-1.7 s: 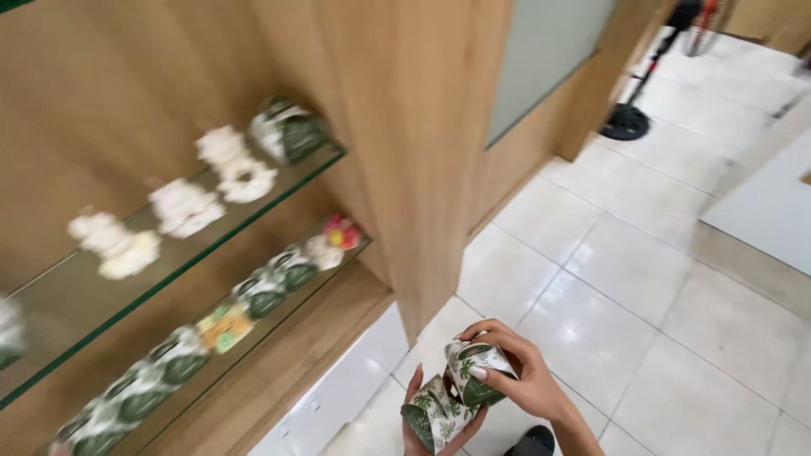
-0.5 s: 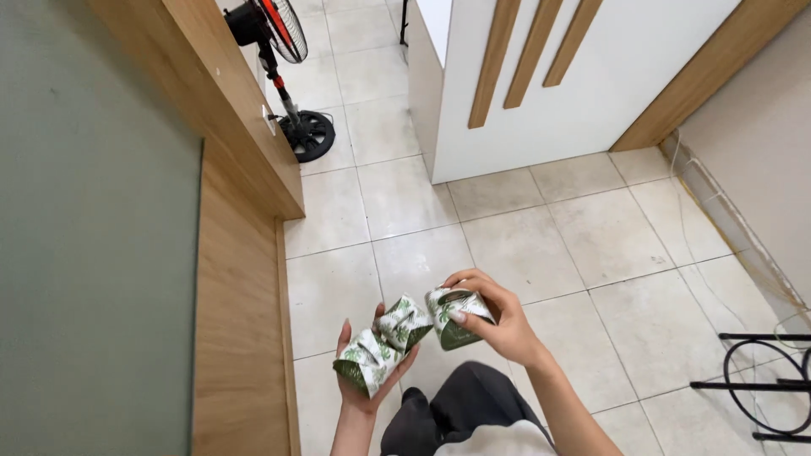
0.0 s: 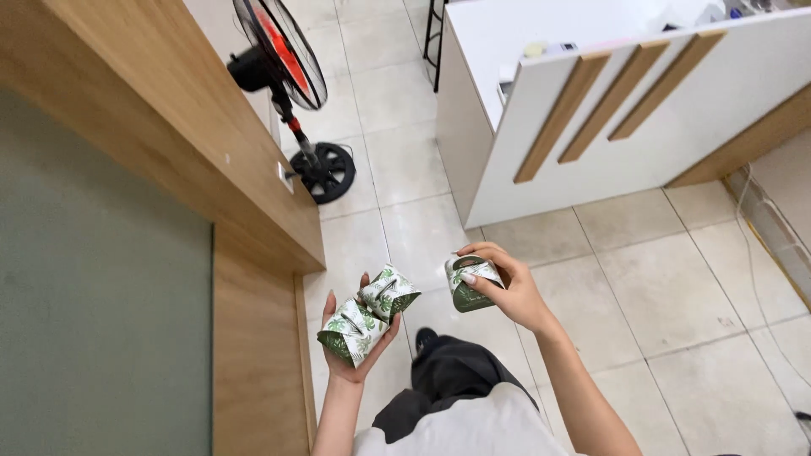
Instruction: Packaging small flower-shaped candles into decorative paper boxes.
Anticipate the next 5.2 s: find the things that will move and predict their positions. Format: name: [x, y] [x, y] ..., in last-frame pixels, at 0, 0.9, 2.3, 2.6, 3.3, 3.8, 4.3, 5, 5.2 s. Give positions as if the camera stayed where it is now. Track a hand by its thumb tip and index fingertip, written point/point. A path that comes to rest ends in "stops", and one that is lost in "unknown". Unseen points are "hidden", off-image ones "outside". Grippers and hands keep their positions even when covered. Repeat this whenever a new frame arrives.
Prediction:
green leaf-print paper box: [473, 281] outside outside outside outside outside stops
green leaf-print paper box: [351, 333] [320, 5] outside outside outside outside outside outside outside
green leaf-print paper box: [388, 293] [353, 6] outside outside outside outside outside hidden hidden
left hand: [330, 294]/[364, 276] outside outside outside outside outside outside outside outside
right hand: [466, 275]/[460, 265] outside outside outside outside outside outside outside outside

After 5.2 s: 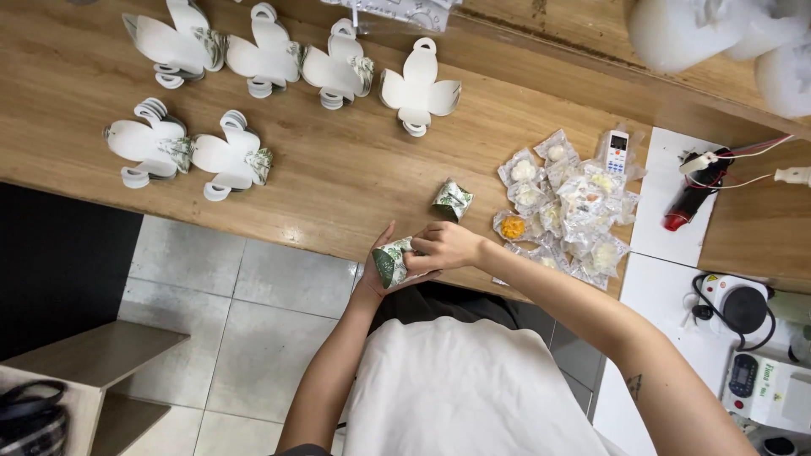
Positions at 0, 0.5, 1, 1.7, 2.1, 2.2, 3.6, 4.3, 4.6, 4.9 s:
green leaf-print paper box: [393, 262] [379, 259] [378, 212] [397, 194] [397, 194] [397, 194] hidden hidden hidden hidden
left hand: [393, 223]/[430, 233] [372, 221]/[405, 229] [363, 216]/[397, 214] [386, 253]/[404, 253] [453, 291]/[464, 301] [474, 302]/[484, 311] outside outside outside outside
right hand: [415, 258]/[410, 253] [389, 270]/[404, 247] [390, 214]/[403, 213] [415, 213]/[428, 209] [513, 349]/[519, 341] [530, 381]/[530, 376] outside outside outside outside

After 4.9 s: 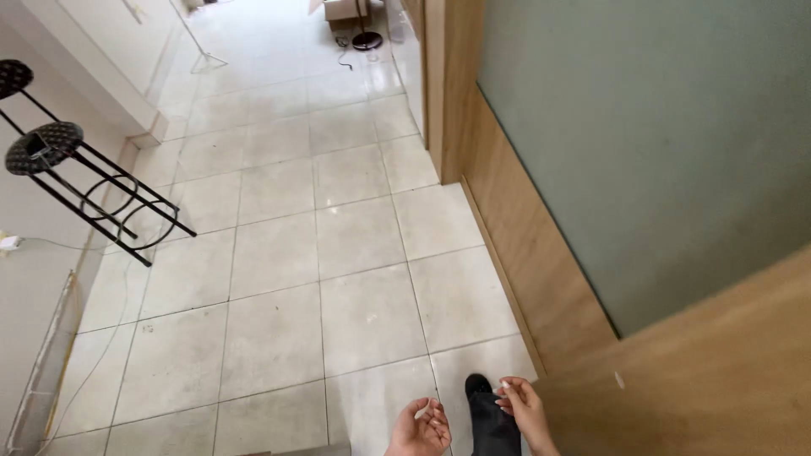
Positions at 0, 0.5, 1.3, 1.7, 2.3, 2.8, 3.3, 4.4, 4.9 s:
left hand: [424, 397]/[432, 400] [386, 281]/[391, 278] [299, 60]/[306, 53] [294, 30]/[303, 27] outside outside outside outside outside
right hand: [504, 382]/[498, 377] [483, 176]/[477, 177] [406, 26]/[401, 27] outside outside outside outside outside unknown

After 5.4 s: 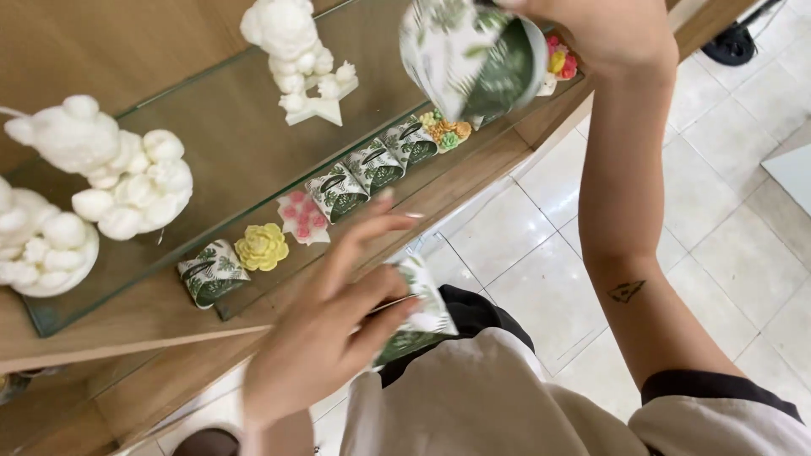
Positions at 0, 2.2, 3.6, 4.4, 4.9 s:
green leaf-print paper box: [408, 310] [638, 170] outside outside outside
green leaf-print paper box: [471, 57] [630, 91] outside outside outside
left hand: [418, 304]/[388, 303] [655, 129]/[636, 130] outside outside outside
right hand: [512, 30]/[510, 12] outside outside outside outside

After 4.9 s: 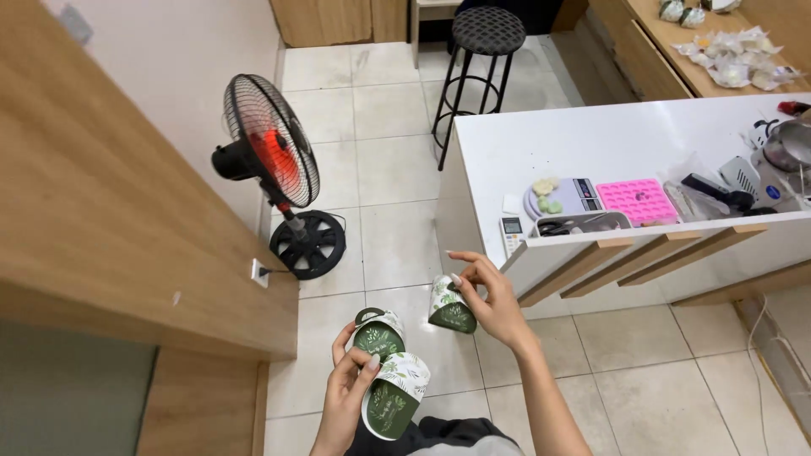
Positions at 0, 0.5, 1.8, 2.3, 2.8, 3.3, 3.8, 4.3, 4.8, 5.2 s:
green leaf-print paper box: [394, 394] [355, 161] outside outside outside outside outside stops
green leaf-print paper box: [378, 336] [354, 132] outside outside outside outside outside stops
green leaf-print paper box: [451, 305] [415, 90] outside outside outside outside outside outside [688, 8] [690, 9]
left hand: [374, 357]/[375, 369] [344, 132]/[346, 141] outside outside outside outside outside outside [685, 8]/[681, 11] [686, 11]/[679, 17]
right hand: [457, 274]/[461, 279] [425, 76]/[428, 87] outside outside outside outside outside outside [692, 6]/[695, 6] [693, 5]/[699, 5]

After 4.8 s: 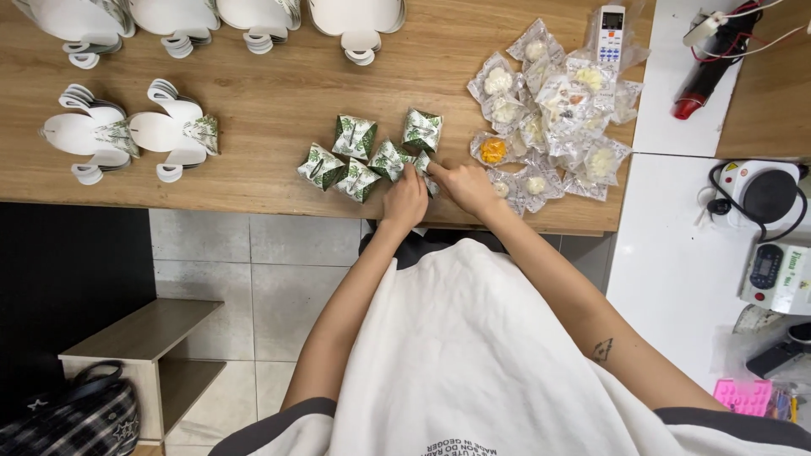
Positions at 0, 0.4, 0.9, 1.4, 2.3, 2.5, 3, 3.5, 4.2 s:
green leaf-print paper box: [424, 172] [428, 170] [436, 173] [434, 167] [430, 176] [443, 178] [445, 178] [449, 174] [457, 184]
left hand: [419, 175]/[411, 171] [424, 171]/[420, 174] [427, 168]/[423, 171] [430, 168]/[425, 170] [457, 214]/[454, 197] [446, 197]/[441, 192] [440, 176]/[434, 174] [454, 173]/[451, 170] [434, 207]/[448, 151]
right hand: [438, 181]/[432, 167] [439, 180]/[443, 170] [451, 185]/[441, 172] [454, 174]/[455, 168] [448, 175]/[445, 173] [457, 178]/[456, 174] [463, 185]/[463, 179] [466, 184]/[466, 180] [484, 198]/[480, 170]

